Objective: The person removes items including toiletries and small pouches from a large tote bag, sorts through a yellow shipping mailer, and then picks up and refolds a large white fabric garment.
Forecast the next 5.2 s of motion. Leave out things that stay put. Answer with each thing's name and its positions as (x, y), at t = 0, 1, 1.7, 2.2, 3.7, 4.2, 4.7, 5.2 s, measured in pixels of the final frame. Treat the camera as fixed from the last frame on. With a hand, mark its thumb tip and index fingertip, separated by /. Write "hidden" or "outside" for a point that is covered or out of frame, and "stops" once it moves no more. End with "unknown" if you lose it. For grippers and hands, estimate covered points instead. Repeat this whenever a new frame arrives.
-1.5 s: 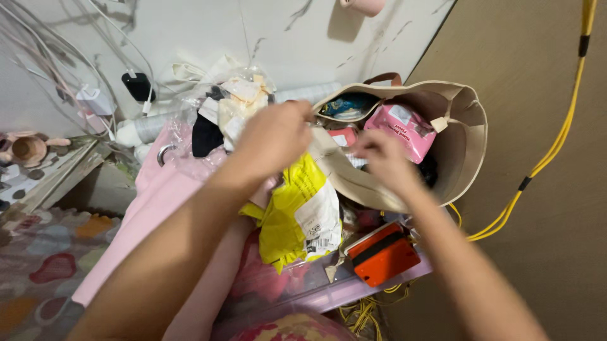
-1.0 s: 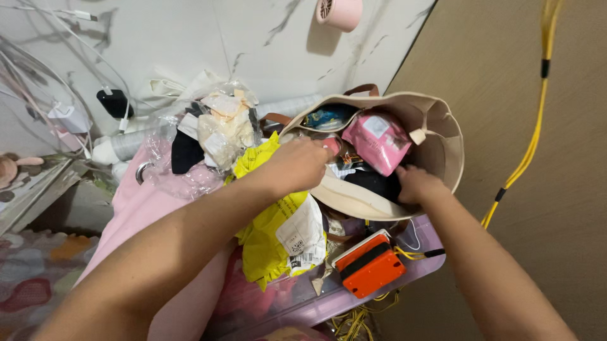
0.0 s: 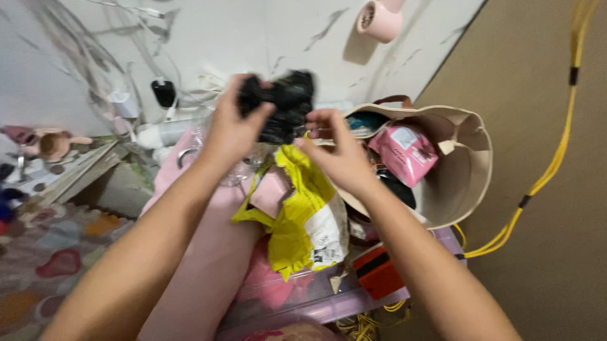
beige tote bag: (413, 166) (413, 166) (400, 176) (415, 178) (409, 162) (408, 160) (415, 162) (409, 159)
crumpled black plastic bag: (280, 106) hidden (297, 244) stops
pink wipes pack: (404, 152) (404, 152) (404, 152) (409, 149) (427, 135) (426, 143) stops
brown tape roll: hidden hidden hidden hidden (360, 155) (360, 155) (374, 169) (372, 175)
left hand: (270, 109)/(262, 85) (307, 228)/(308, 215) (327, 162)/(332, 157) (339, 186)/(349, 156) (334, 175)/(352, 125) (330, 176)/(348, 130) (328, 174)/(331, 146) (330, 135)/(333, 131)
right hand: (299, 146)/(308, 117) (302, 167)/(302, 159) (329, 190)/(319, 186) (416, 171)/(406, 157) (420, 179)/(401, 149) (398, 183)/(382, 181) (379, 185)/(371, 178) (376, 159)/(374, 140)

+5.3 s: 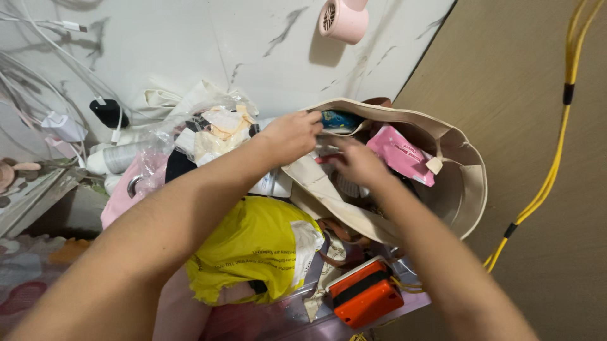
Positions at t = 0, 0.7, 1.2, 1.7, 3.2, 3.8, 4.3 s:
pink wipes pack: (402, 154) (402, 154) (402, 154) (402, 154) (427, 148) (435, 143) (401, 123)
white paper slips: (327, 156) (328, 155) (333, 156) (332, 177) (333, 160) (343, 155) (342, 170)
red and black packet: hidden hidden hidden hidden (369, 171) (377, 156) (396, 178)
left hand: (301, 147)/(302, 145) (296, 147)/(298, 143) (296, 152)/(296, 146) (310, 217)/(312, 211) (300, 214)/(301, 216) (294, 189)/(299, 194) (336, 243)/(348, 216)
right hand: (334, 164)/(330, 143) (341, 171)/(339, 168) (346, 182)/(338, 164) (366, 202)/(337, 176) (375, 147)/(367, 138) (394, 140)/(381, 124) (414, 130)/(412, 111)

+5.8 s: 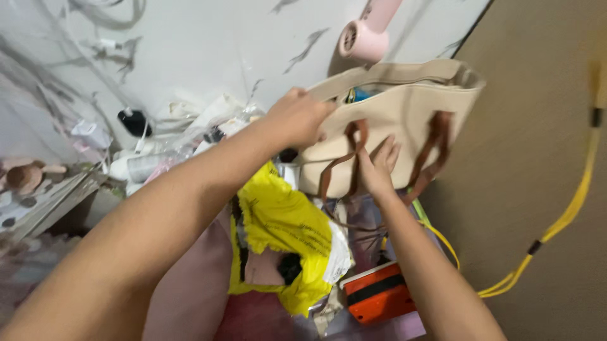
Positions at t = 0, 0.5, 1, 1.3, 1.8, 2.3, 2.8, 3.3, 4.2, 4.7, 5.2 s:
beige tote bag: (391, 128) (386, 137) (380, 152) (379, 148) (373, 164) (383, 157) (376, 151) (381, 144) (388, 151) (389, 155) (389, 164)
clear plastic bag of cloth items: (223, 133) (223, 133) (223, 133) (204, 155) (391, 92) (396, 149) (351, 157) (376, 166) hidden hidden hidden
left hand: (321, 144)/(328, 119) (311, 142)/(319, 117) (221, 190)/(186, 129) (199, 128)/(195, 116) (373, 74)/(412, 33) (377, 165)/(388, 147) (343, 176)/(349, 160) (458, 100)/(445, 105) (364, 128)/(360, 129) (261, 175)/(251, 147) (274, 264)/(249, 220)
right hand: (358, 146)/(395, 132) (321, 201)/(351, 159) (345, 168)/(355, 135) (348, 177)/(359, 137) (385, 183)/(388, 176) (447, 119)/(449, 103) (450, 118)/(459, 114) (494, 83)/(483, 89) (534, 77)/(535, 79) (414, 103)/(465, 70) (286, 243)/(292, 217)

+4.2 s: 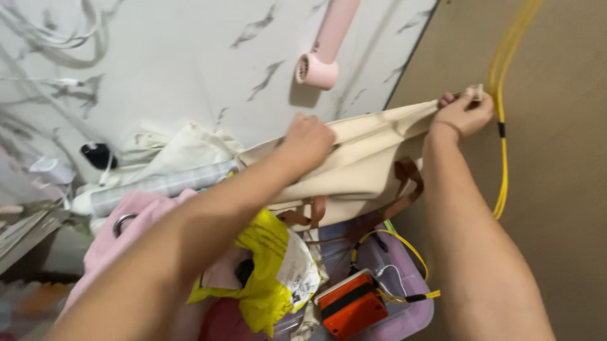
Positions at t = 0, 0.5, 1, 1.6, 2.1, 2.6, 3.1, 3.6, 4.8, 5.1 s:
beige tote bag: (356, 166) (353, 169) (350, 177) (350, 177) (350, 177) (350, 177) (350, 177) (342, 165) (326, 193) (351, 215)
yellow shipping mailer: (266, 270) (257, 250) (261, 263) (261, 306) (259, 318) (247, 320) (227, 327) stops
cream patterned ribbon: (308, 317) (308, 317) (308, 317) (308, 317) (308, 317) (298, 286) (288, 256) (266, 231) hidden hidden
left hand: (325, 146)/(322, 147) (224, 196)/(216, 171) (245, 282)/(218, 240) (217, 310)/(222, 295) (248, 294)/(257, 267) (259, 279)/(266, 263) (296, 226)/(288, 247) (237, 211)/(240, 213) (258, 192)/(248, 149) (259, 236)/(273, 210)
right hand: (472, 88)/(474, 90) (364, 120)/(402, 87) (251, 259)/(255, 233) (203, 315)/(216, 287) outside/(168, 323) (325, 261)/(331, 250) (288, 255)/(289, 251) (314, 230)/(292, 192) (319, 246)/(309, 228) (278, 184)/(283, 170)

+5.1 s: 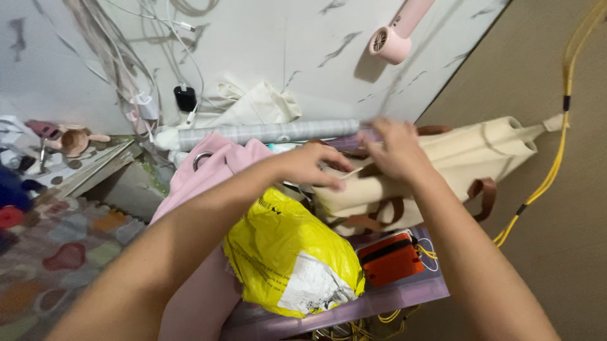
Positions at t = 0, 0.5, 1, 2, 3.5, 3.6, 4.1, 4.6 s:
teal and white box: (283, 149) (306, 171) (299, 171) (285, 127) (299, 164) (303, 165) (303, 168) (308, 152)
left hand: (335, 186)/(345, 166) (290, 177)/(305, 152) (283, 172)/(300, 152) (287, 137)/(294, 89) (299, 178)/(313, 168) (312, 181)/(314, 172) (317, 194)/(314, 177) (328, 174)/(321, 163)
right hand: (361, 141)/(363, 131) (356, 181)/(360, 166) (360, 196)/(356, 188) (322, 209)/(336, 203) (334, 194)/(331, 188) (334, 199)/(330, 192) (346, 211)/(336, 206) (342, 174)/(344, 171)

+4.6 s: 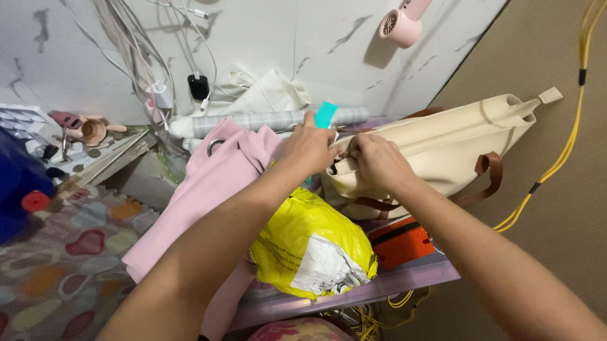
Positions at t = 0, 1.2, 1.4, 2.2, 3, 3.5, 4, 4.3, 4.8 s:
beige tote bag: (425, 159) (422, 164) (428, 163) (433, 165) (434, 160) (435, 159) (433, 159) (430, 160) (435, 146)
teal and white box: (322, 128) (426, 126) (451, 132) (434, 151) (417, 150) stops
small white packet: hidden hidden hidden hidden hidden hidden (310, 130) (336, 126) (308, 126)
left hand: (341, 152)/(334, 141) (398, 139)/(422, 120) (419, 151)/(445, 127) (421, 164)/(435, 139) (380, 134)/(379, 134) (328, 126)/(323, 129) (314, 140)/(314, 141) (330, 129)/(329, 131) (301, 129)/(301, 131)
right hand: (355, 153)/(356, 149) (451, 170)/(444, 165) (456, 163)/(453, 127) (464, 117)/(461, 111) (438, 125)/(446, 122) (378, 149)/(365, 145) (374, 150)/(363, 148) (374, 144)/(365, 142) (341, 142)/(337, 132)

